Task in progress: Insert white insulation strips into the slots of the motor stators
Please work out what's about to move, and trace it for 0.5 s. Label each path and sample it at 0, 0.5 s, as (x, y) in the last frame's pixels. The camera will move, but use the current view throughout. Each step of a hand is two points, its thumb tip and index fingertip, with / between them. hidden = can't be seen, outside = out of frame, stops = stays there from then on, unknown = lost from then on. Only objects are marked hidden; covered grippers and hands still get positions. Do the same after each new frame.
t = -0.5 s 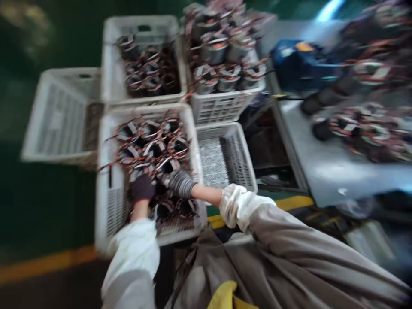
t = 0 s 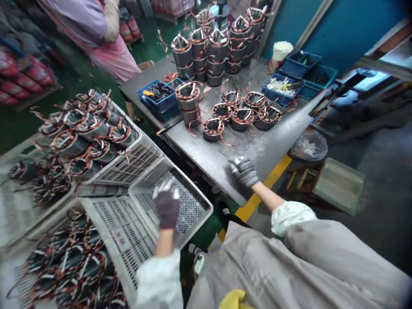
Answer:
right hand: (230, 166)/(227, 162) (235, 116)/(237, 112)

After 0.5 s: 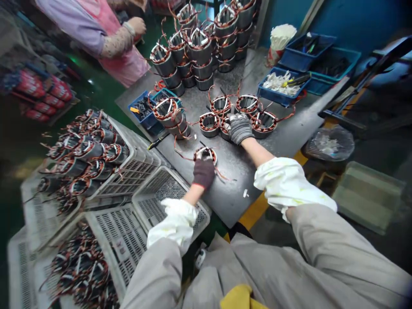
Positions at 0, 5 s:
wound motor stator: (210, 124) (152, 287)
wound motor stator: (263, 124) (193, 226)
right hand: (223, 126)/(227, 120) (185, 220)/(181, 222)

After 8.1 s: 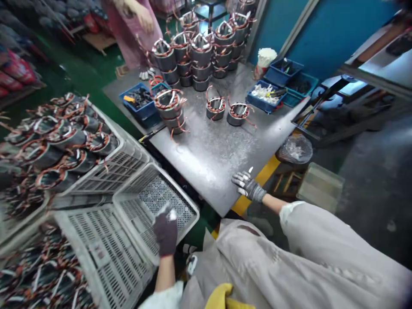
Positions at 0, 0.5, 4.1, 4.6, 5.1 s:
wound motor stator: (216, 108) (217, 105) outside outside outside
wound motor stator: (238, 113) (236, 114) hidden hidden outside
left hand: (171, 212)/(172, 207) (220, 122)/(218, 111) outside outside outside
right hand: (237, 186)/(232, 181) (225, 122)/(229, 116) unknown

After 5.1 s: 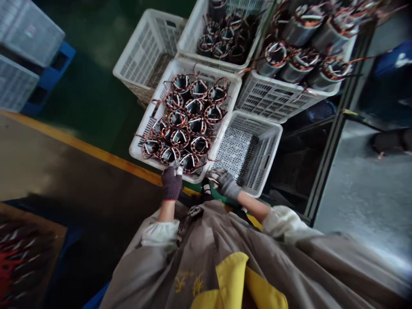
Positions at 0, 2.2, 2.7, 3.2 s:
left hand: (180, 167)/(179, 165) outside outside outside

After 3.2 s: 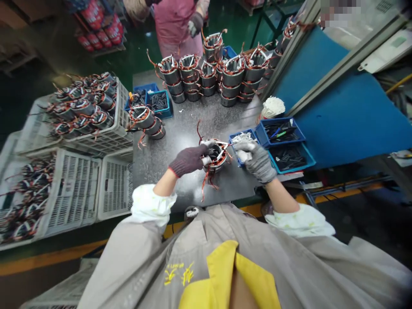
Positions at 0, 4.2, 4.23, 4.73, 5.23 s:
left hand: (206, 159)/(208, 150) (217, 151)/(212, 139) stops
right hand: (232, 153)/(230, 154) (268, 144)/(271, 149) (268, 144)/(271, 149) (232, 141)/(229, 142) (231, 142)/(226, 143)

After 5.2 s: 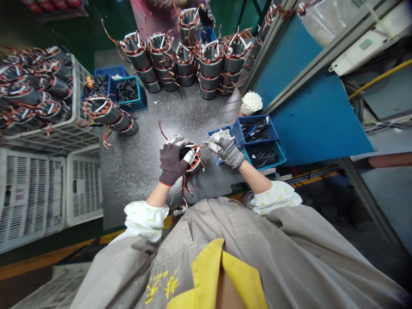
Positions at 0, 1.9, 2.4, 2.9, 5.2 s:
wound motor stator: (189, 157) (173, 152) (161, 160) (151, 166) (151, 166)
left hand: (190, 153)/(186, 143) (179, 160)/(176, 157) unknown
right hand: (206, 144)/(201, 144) (219, 162)/(219, 170) unknown

